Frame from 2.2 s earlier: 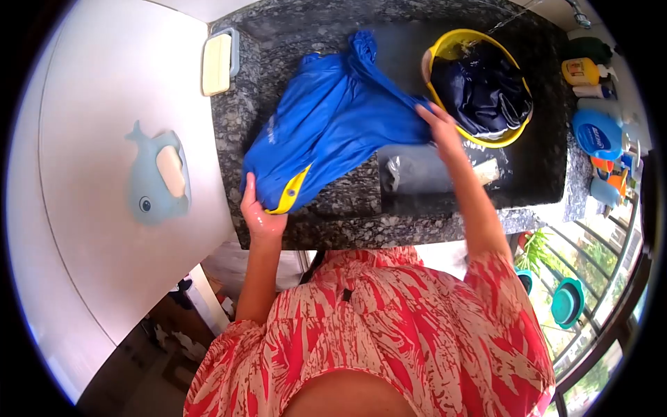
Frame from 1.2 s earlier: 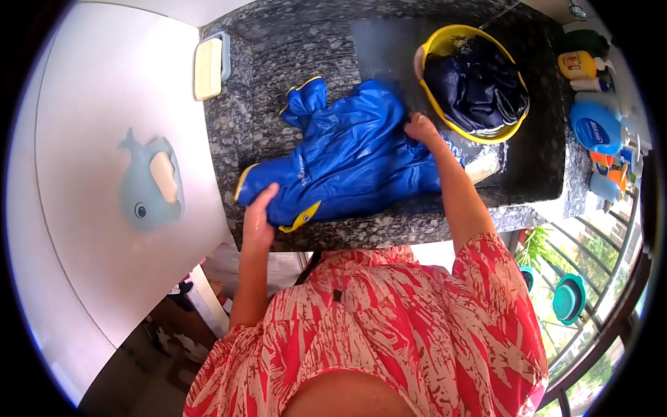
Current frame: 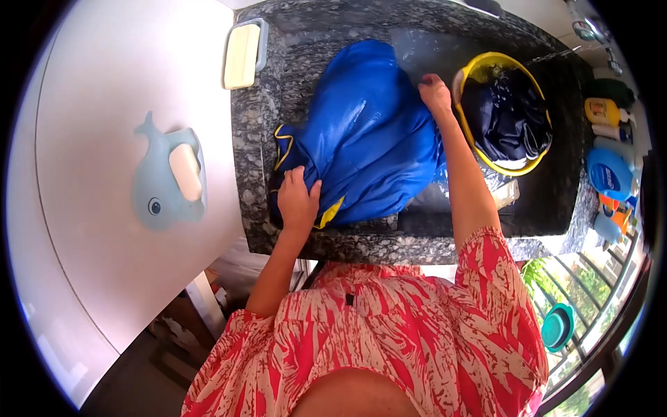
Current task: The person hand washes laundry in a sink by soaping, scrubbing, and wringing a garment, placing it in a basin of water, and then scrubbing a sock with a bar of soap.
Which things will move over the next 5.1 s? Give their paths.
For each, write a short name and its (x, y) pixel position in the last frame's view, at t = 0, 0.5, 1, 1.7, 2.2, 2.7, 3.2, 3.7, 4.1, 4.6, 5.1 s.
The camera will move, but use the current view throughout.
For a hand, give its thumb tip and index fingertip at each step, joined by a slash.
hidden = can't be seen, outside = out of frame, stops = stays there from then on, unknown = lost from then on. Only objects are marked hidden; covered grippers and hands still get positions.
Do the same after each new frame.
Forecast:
blue shirt with yellow trim: (365, 141) (374, 143) (361, 129) (355, 119) (350, 115) (347, 114) (349, 113) (345, 119) (345, 103) (338, 127) (342, 119)
cream scrub brush with blue bristles: (505, 195) (505, 195) (505, 195) (505, 195) (505, 195) (511, 188) (493, 202) (417, 127) (328, 130) (315, 64) (352, 53)
left hand: (317, 182)/(304, 168) (312, 199)/(306, 190) (351, 195)/(342, 174) (299, 181)/(295, 172) (355, 190)/(346, 170) (355, 199)/(355, 197) (368, 188)/(370, 185) (354, 181)/(342, 147) (348, 189)/(307, 154) (348, 190)/(314, 155) (344, 185)/(318, 153)
right hand: (420, 82)/(424, 74) (393, 45)/(396, 44) (420, 92)/(429, 81) (400, 10)/(410, 8) (419, 69)/(424, 71) (479, 173)/(489, 185) (486, 180)/(493, 167) (413, 138)/(420, 113) (332, 153)/(323, 128) (322, 95)/(328, 77) (343, 46)/(351, 30)

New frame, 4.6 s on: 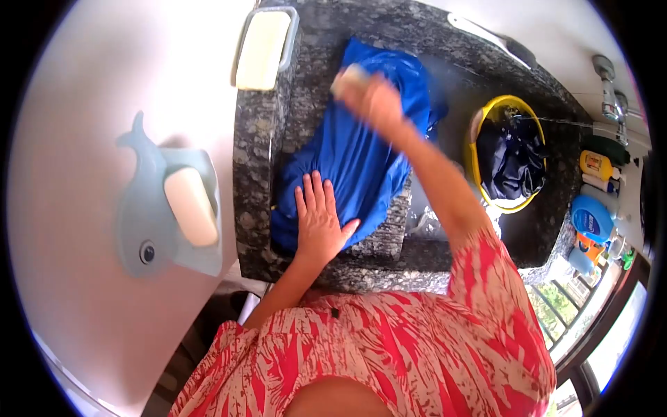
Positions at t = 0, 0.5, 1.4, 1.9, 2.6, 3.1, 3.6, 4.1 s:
blue shirt with yellow trim: (354, 151) (362, 143) (372, 129) (361, 141) (367, 136) (372, 121) (370, 137) (365, 157)
cream scrub brush with blue bristles: (354, 83) (387, 75) (466, 104) (452, 123) (354, 177) (349, 150) (451, 98) (390, 108)
left hand: (357, 220)/(325, 179) (354, 214)/(330, 178) (345, 243)/(341, 219) (361, 227)/(340, 186) (360, 224)/(336, 187) (361, 222)/(341, 185) (357, 214)/(357, 187) (350, 228)/(360, 225)
right hand: (339, 111)/(348, 91) (369, 60)/(377, 42) (459, 71)/(466, 70) (426, 110)/(441, 100) (348, 162)/(357, 152) (345, 143)/(342, 121) (433, 86)/(445, 75) (377, 119)/(378, 102)

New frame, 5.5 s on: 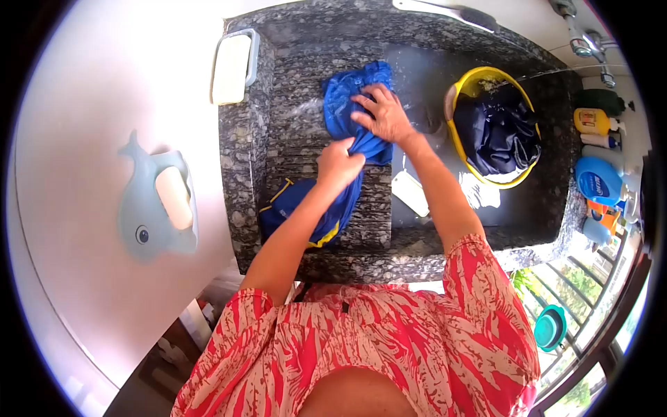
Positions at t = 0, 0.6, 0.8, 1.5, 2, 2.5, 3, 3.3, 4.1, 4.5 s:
blue shirt with yellow trim: (344, 141) (346, 154) (350, 160) (348, 177) (336, 161) (342, 175) (352, 199) (353, 187) (359, 166) (349, 171)
left hand: (360, 157)/(355, 139) (292, 115)/(295, 101) (331, 113)/(324, 109) (345, 145)/(338, 147) (345, 153)/(341, 157) (349, 171)/(342, 165) (346, 156)/(343, 166) (347, 143)/(345, 150) (304, 147)/(312, 150) (343, 168)/(346, 164)
right hand: (358, 108)/(361, 96) (357, 102)/(355, 89) (355, 108)/(359, 101) (352, 135)/(354, 131) (348, 147)/(349, 141) (352, 168)/(355, 151) (350, 158)/(355, 160) (356, 140)/(359, 147) (426, 184)/(417, 168) (371, 263)/(365, 245)

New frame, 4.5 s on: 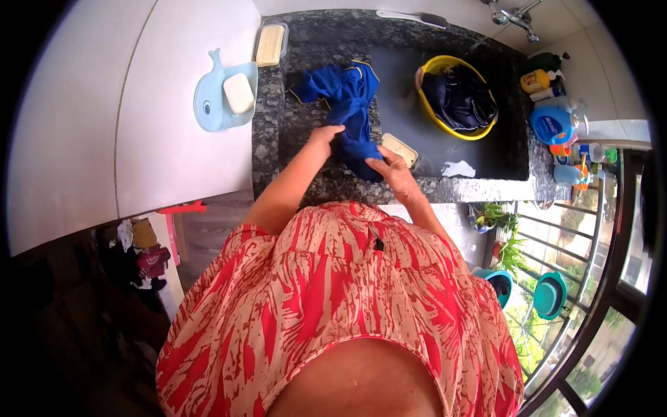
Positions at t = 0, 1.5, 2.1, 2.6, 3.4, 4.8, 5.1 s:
blue shirt with yellow trim: (349, 109) (380, 71) (362, 123) (399, 101) (372, 133) hidden (358, 84)
left hand: (342, 124)/(344, 126) (380, 134)/(370, 98) (434, 173)/(436, 162) (399, 155)/(389, 110) (333, 115)/(344, 110) unknown
right hand: (369, 158)/(363, 150) (391, 95)/(405, 71) (344, 105)/(343, 91) (412, 23)/(397, 9) (403, 124)/(408, 123) unknown

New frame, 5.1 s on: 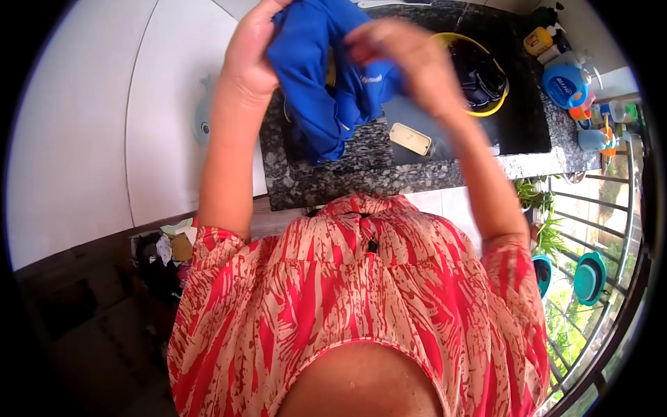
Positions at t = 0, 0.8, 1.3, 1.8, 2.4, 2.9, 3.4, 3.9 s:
blue shirt with yellow trim: (325, 78) (378, 64) (379, 71) (409, 95) (381, 83) (355, 98) (372, 114) (365, 129)
left hand: outside outside (268, 11)/(285, 9) (319, 86)/(303, 83) (352, 35)/(359, 52) (339, 38)/(345, 50) (326, 124)/(335, 120) (315, 147)/(319, 144)
right hand: (376, 33)/(354, 41) (312, 97)/(304, 99) (483, 94)/(465, 80) (522, 28)/(521, 25) (429, 11)/(434, 9) (360, 91)/(360, 94) (302, 176)/(285, 173) (402, 166)/(393, 167)

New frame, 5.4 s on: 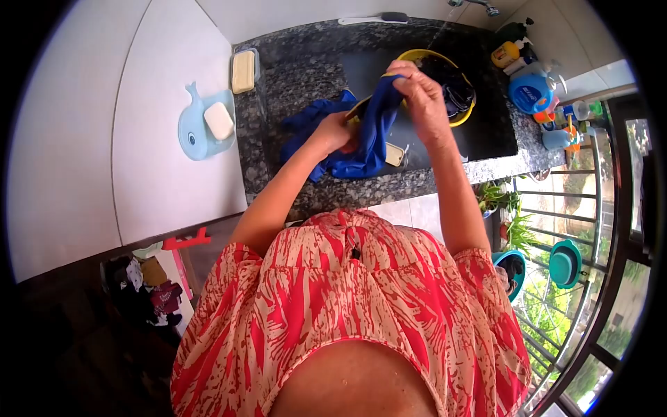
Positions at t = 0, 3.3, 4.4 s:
blue shirt with yellow trim: (354, 136) (377, 51) (377, 97)
left hand: (360, 125)/(362, 127) (255, 134)/(240, 134) (435, 84)/(436, 74)

